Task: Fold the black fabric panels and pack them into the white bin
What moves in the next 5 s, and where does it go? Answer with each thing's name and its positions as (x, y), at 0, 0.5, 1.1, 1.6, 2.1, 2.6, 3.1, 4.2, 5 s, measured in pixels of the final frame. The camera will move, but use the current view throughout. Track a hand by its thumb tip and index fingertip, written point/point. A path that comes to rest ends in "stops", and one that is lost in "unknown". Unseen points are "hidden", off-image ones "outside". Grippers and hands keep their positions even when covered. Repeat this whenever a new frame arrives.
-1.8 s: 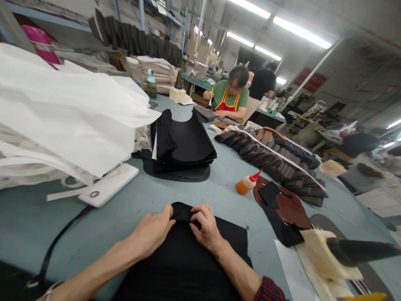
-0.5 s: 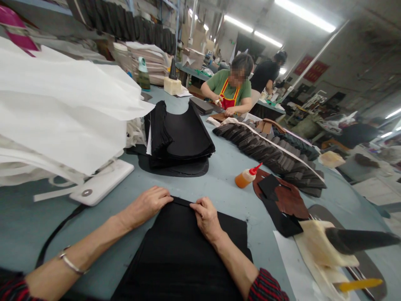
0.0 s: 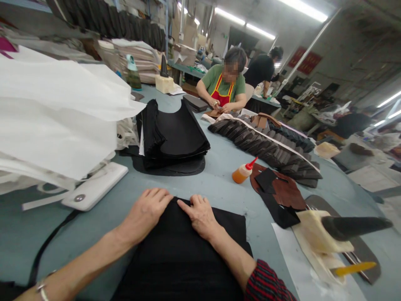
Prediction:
black fabric panel: (185, 253) (196, 255) (198, 250) (196, 249) (198, 248) (199, 247) (197, 247) (194, 248) (195, 257)
left hand: (165, 205)/(173, 199) (167, 215)/(185, 202) (199, 220)/(205, 212) (212, 223)/(217, 214) (200, 219)/(205, 213) (203, 218)/(208, 213) (221, 226)/(230, 220) (225, 227)/(232, 217) (168, 271)/(183, 260)
right hand: (188, 209)/(179, 200) (238, 218)/(231, 217) (244, 224)/(237, 219) (247, 228)/(241, 222) (239, 225)/(232, 219) (251, 224)/(249, 225) (247, 219)/(246, 222) (244, 227)/(238, 221) (255, 216)/(248, 210)

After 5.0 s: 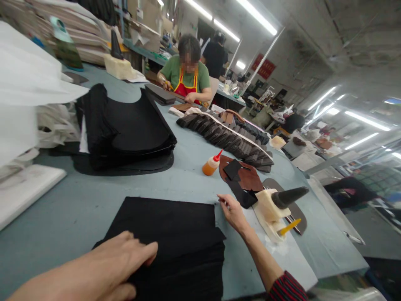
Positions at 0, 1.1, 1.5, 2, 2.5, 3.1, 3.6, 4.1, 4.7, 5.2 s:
black fabric panel: hidden (153, 246) (152, 248) (151, 255) (155, 253) (164, 247) (165, 241) (164, 241) (166, 243) (163, 255)
left hand: (130, 276)/(148, 260) (139, 203)/(137, 188) (126, 199)/(130, 202) (119, 208)/(132, 201) (130, 219)/(141, 202) (149, 218)/(163, 204) (166, 217)/(178, 205) (195, 217)/(200, 209) (163, 214)/(168, 212) (137, 259)/(153, 253)
right hand: (223, 202)/(217, 198) (151, 210)/(160, 196) (159, 202)/(151, 203) (159, 203)/(149, 201) (169, 204)/(161, 204) (212, 209)/(207, 208) (217, 211)/(210, 208) (214, 214)/(210, 210) (216, 213)/(210, 209) (222, 200)/(216, 196)

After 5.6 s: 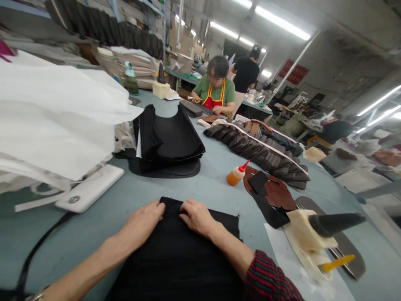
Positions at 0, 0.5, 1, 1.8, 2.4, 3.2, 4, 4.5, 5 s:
black fabric panel: (182, 253) (179, 250) (179, 250) (181, 245) (180, 251) (185, 254) (190, 242) stops
left hand: (159, 213)/(163, 216) (159, 219)/(163, 214) (170, 233)/(179, 218) (166, 198)/(169, 190) (159, 203)/(166, 202) (163, 217)/(178, 204) (196, 221)/(206, 213) (210, 222)/(219, 215) (210, 224)/(217, 217)
right hand: (182, 216)/(181, 213) (186, 211)/(183, 212) (180, 224)/(178, 206) (184, 205)/(184, 198) (190, 206)/(182, 206) (213, 213)/(207, 213) (239, 226)/(233, 220) (239, 228)/(235, 222) (231, 226)/(224, 218)

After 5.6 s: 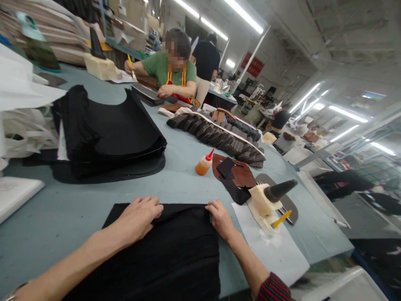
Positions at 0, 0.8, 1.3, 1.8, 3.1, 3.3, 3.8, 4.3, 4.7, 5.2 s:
left hand: (151, 224)/(157, 222) (151, 219)/(162, 211) (137, 226)/(148, 210) (136, 227)/(157, 208) (156, 221)/(171, 207) (146, 222)/(161, 207) (144, 221)/(151, 215) unknown
right hand: (213, 210)/(204, 209) (187, 211)/(186, 210) (188, 210)/(187, 213) (192, 207)/(189, 207) (188, 216)/(176, 207) (201, 216)/(192, 209) (218, 211)/(210, 208) (183, 200)/(179, 199) (140, 219)/(139, 217) (140, 223)/(143, 214)

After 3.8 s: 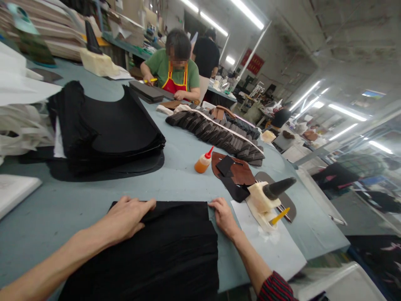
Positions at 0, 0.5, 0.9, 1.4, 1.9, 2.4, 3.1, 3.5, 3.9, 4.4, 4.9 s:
black fabric panel: hidden hidden (143, 250) (138, 254) (140, 250) (143, 255) (149, 256) (157, 252) (157, 243) (155, 242) (156, 239)
right hand: (217, 208)/(209, 205) (183, 197)/(178, 196) (140, 216)/(138, 214) (139, 221)/(142, 211) (148, 204)/(141, 202) (152, 204)/(142, 205) (169, 204)/(161, 206) (200, 205)/(194, 206) (208, 208)/(201, 206) (205, 210)/(202, 207) (207, 208)/(202, 204)

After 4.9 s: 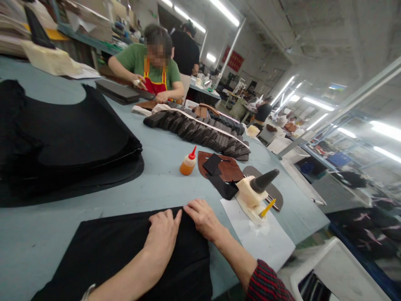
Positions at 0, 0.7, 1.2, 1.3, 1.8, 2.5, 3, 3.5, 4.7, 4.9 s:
black fabric panel: (138, 257) (137, 263) (141, 264) (139, 265) (139, 269) (127, 298) hidden hidden hidden hidden
left hand: (166, 223)/(178, 212) (128, 234)/(151, 215) (117, 233)/(135, 217) (124, 233)/(148, 214) (123, 229)/(126, 228) (83, 273)/(81, 277) (62, 261)/(86, 246) (97, 229)/(96, 211) (58, 243)/(80, 229) (57, 241)/(80, 227)
right hand: (195, 212)/(190, 208) (213, 208)/(208, 206) (195, 213)/(186, 209) (180, 218)/(171, 213) (192, 216)/(184, 214) (172, 236)/(169, 240) (118, 237)/(116, 224) (117, 232)/(125, 208) (125, 226)/(99, 222) (124, 226)/(96, 223)

